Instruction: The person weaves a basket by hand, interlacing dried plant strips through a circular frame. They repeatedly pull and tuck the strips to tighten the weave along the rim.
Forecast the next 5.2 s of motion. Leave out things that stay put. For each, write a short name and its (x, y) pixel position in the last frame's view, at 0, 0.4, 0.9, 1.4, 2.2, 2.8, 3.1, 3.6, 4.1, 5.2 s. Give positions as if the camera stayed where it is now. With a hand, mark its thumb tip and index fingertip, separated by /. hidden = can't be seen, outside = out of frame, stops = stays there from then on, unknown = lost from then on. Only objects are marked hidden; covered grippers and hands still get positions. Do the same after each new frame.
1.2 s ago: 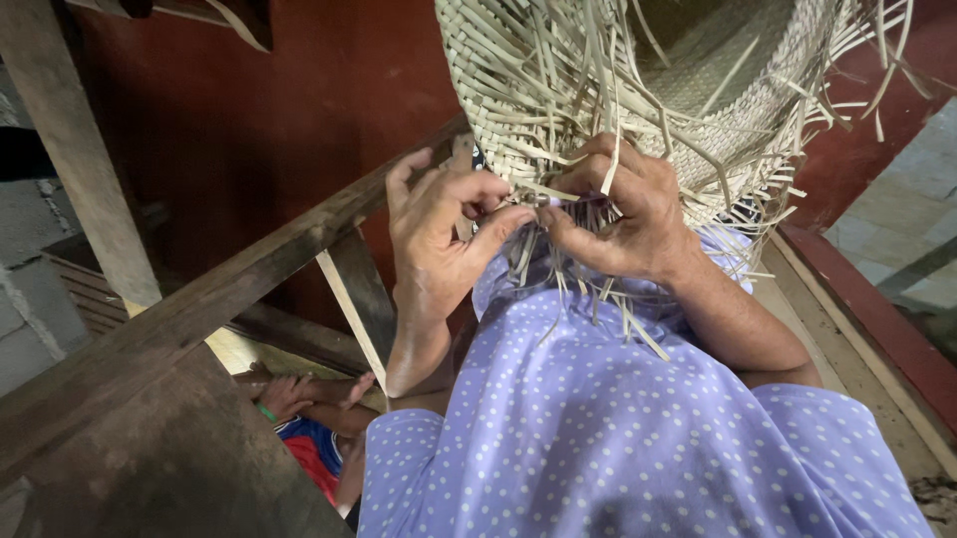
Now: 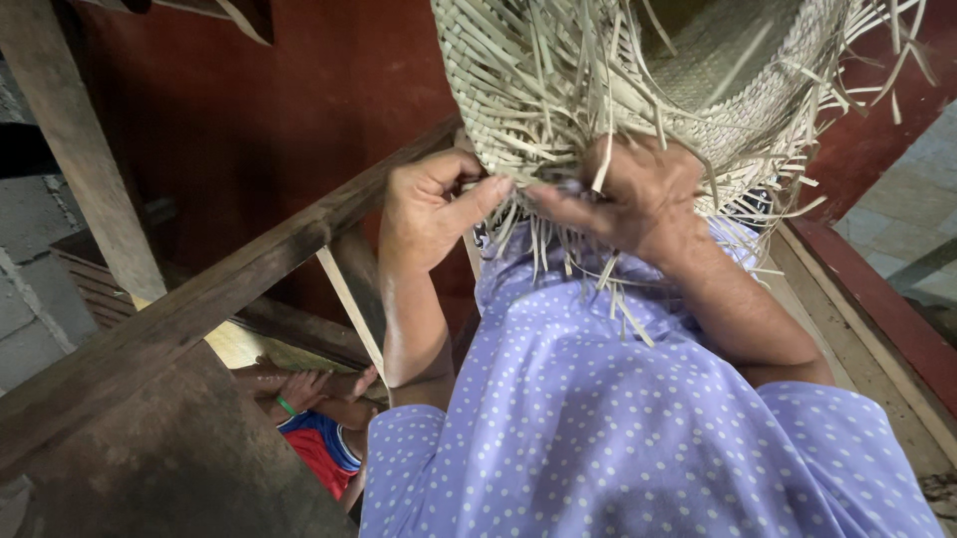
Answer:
left hand: (509, 185)/(489, 194) (505, 155)/(483, 178) (510, 154)/(498, 184) (519, 151)/(519, 168) (507, 172)/(517, 184) (514, 208)/(522, 206) (530, 205)/(531, 194) (496, 318)/(525, 312) (545, 203)/(528, 186) (543, 188)/(502, 163)
right hand: (551, 196)/(588, 187) (633, 269)/(653, 247) (550, 174)/(579, 170) (558, 174)/(578, 175) (540, 180)/(577, 173) (548, 194)/(580, 189) (546, 193)/(579, 178) (543, 188)/(574, 175) (547, 197)/(587, 186) (561, 197)/(586, 189)

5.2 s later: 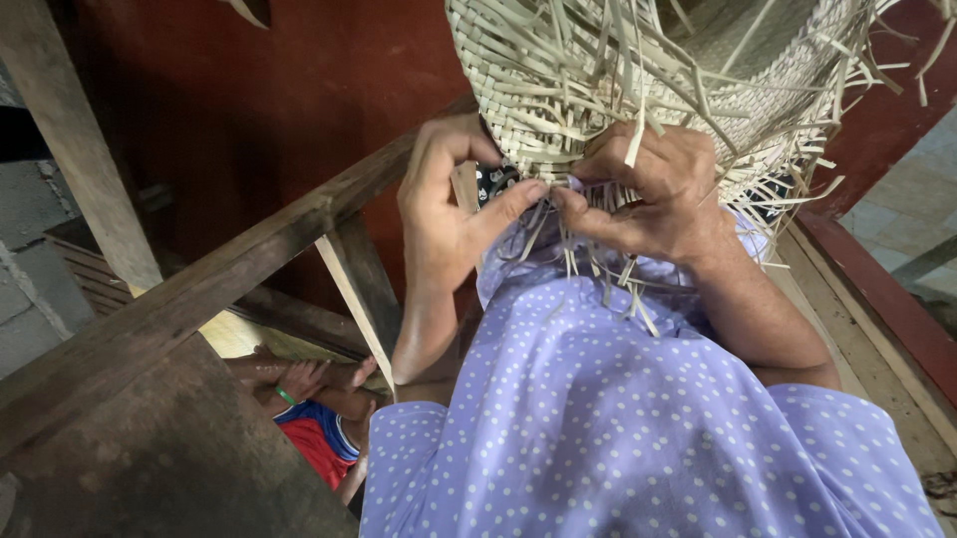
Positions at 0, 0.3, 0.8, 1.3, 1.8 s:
woven straw basket with loose strips: (650, 87) (647, 90) (607, 108) (427, 193) (542, 83)
left hand: (541, 183)/(498, 157) (532, 187)/(516, 184) (497, 197)/(475, 196) (401, 343)/(382, 326) (461, 200)/(442, 196)
right hand: (559, 192)/(586, 182) (550, 187)/(585, 180) (627, 294)/(648, 256) (448, 380)/(446, 357) (509, 233)/(511, 217)

